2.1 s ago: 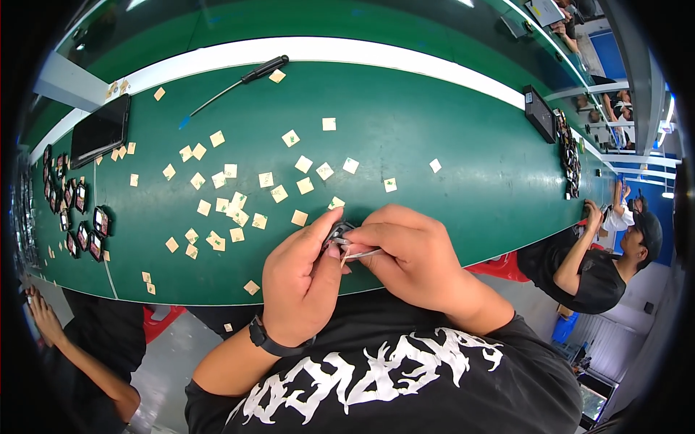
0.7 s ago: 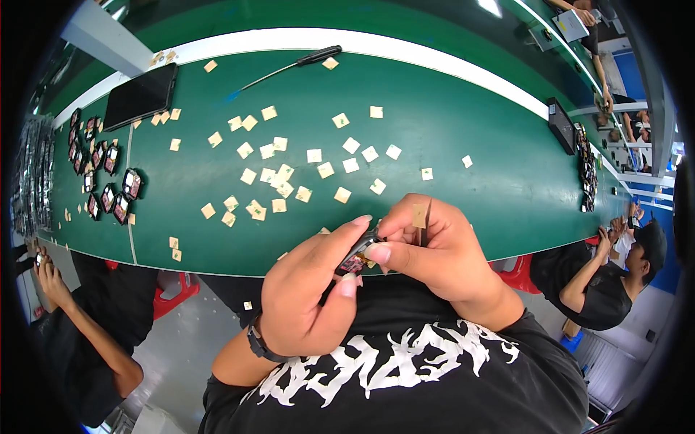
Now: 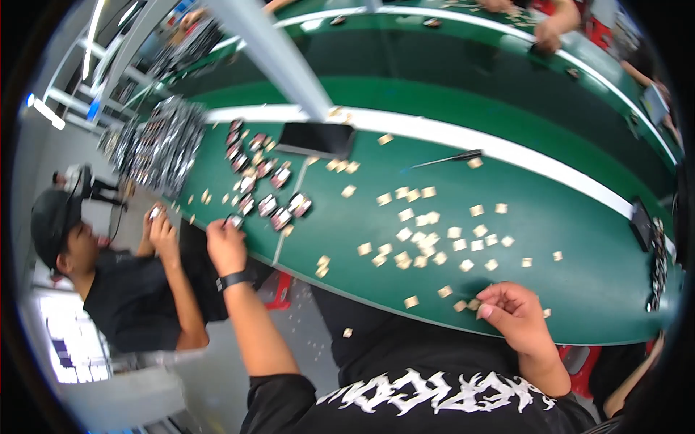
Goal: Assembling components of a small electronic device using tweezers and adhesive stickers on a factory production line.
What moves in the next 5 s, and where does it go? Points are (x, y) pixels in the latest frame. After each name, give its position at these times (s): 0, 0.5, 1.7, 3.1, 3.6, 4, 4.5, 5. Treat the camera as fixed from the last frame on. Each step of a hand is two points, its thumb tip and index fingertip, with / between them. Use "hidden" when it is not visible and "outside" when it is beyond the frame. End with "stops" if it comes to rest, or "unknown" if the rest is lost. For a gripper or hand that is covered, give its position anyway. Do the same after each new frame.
metal tweezers: (608, 361) hidden hidden hidden (521, 280) (512, 278) hidden hidden
black smartwatch case with circuit board: (233, 222) hidden hidden (219, 227) (219, 227) hidden hidden hidden
left hand: (228, 223)/(226, 225) (223, 203)/(211, 203) (387, 246)/(376, 243) (489, 285)/(503, 284) (491, 289)/(501, 292) (493, 293)/(498, 299) (491, 289)/(504, 290) (503, 293)/(516, 262)

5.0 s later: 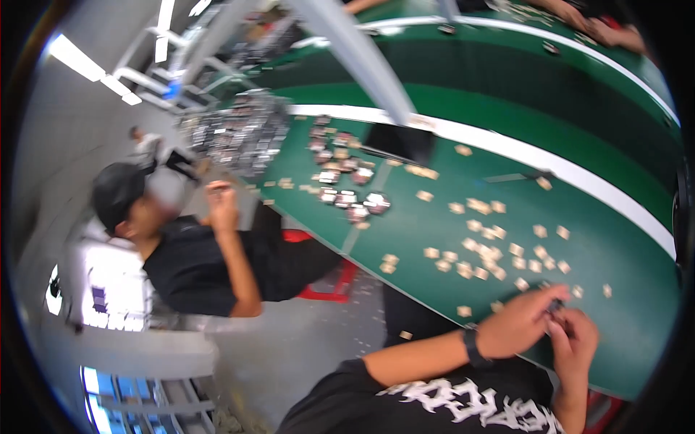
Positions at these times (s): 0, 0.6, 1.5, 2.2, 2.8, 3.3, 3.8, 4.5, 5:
metal tweezers: hidden (549, 321) (565, 305) (564, 301) (569, 281) (545, 320) hidden hidden hidden
black smartwatch case with circuit board: (554, 307) (541, 294) (539, 294) (538, 296) (532, 293) (531, 293) (513, 289) (284, 205) (274, 200)
tan square sticker backing: hidden (540, 315) (565, 292) (557, 291) (575, 267) hidden hidden hidden hidden
left hand: (547, 316)/(564, 286) (535, 300)/(549, 267) (531, 300)/(550, 270) (527, 308)/(548, 265) (525, 304)/(539, 263) (521, 306)/(541, 262) (505, 300)/(521, 263) (287, 204)/(280, 203) (275, 197)/(265, 198)
right hand: (550, 325)/(555, 319) (538, 326)/(547, 309) (550, 305)/(550, 299) (542, 300)/(538, 296) (552, 287)/(553, 289) (531, 317)/(533, 289) unknown

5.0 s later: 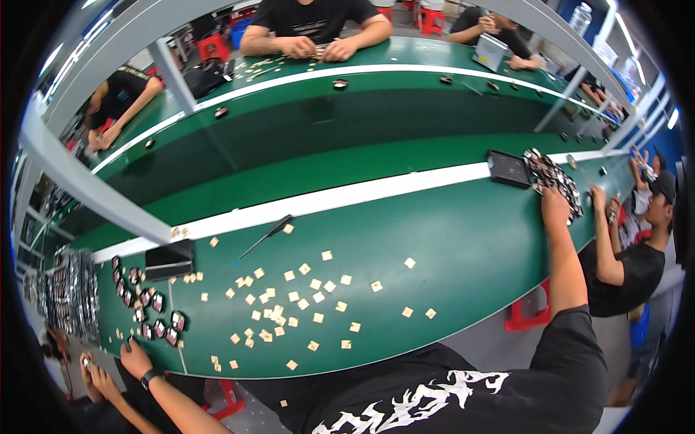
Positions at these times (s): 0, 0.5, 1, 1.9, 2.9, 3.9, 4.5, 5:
metal tweezers: hidden hidden (396, 313) (382, 307) (385, 318) (381, 303) (378, 294) hidden
black smartwatch case with circuit board: hidden (518, 210) (355, 308) (357, 306) (353, 308) (351, 305) (355, 307) (350, 316)
left hand: (128, 339)/(123, 344) (227, 335)/(212, 318) (361, 315)/(363, 293) (348, 323)/(354, 291) (358, 318)/(355, 291) (357, 316)/(359, 297) (357, 317)/(358, 295) (364, 311)/(369, 295)
right hand: (546, 194)/(546, 192) (523, 231)/(522, 222) (396, 301)/(389, 291) (393, 310)/(392, 305) (377, 323)/(373, 311) (369, 311)/(368, 309) (372, 311)/(377, 301) (551, 216)/(557, 204)

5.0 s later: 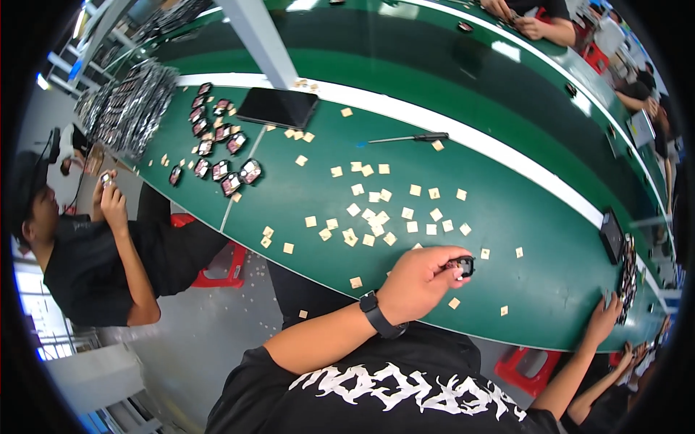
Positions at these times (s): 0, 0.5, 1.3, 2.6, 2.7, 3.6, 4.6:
metal tweezers: hidden hidden hidden (470, 326) (470, 322) (469, 288) (473, 271)
black smartwatch case with circuit board: (460, 267) (304, 202) hidden (229, 195) stops
black smartwatch case with circuit board: hidden hidden hidden (465, 278) (448, 271) (444, 260) (450, 268)
left hand: (456, 269)/(468, 256) (302, 214)/(302, 195) (186, 189)/(180, 189) (464, 285)/(476, 254) (452, 278)/(461, 245) (438, 270)/(451, 236) (442, 277)/(459, 243)
right hand: (607, 298)/(616, 292) (612, 303)/(621, 292) (615, 257)/(622, 250) (482, 307)/(483, 297) (482, 296)/(490, 284) (460, 290)/(470, 296) (470, 282)/(472, 272)

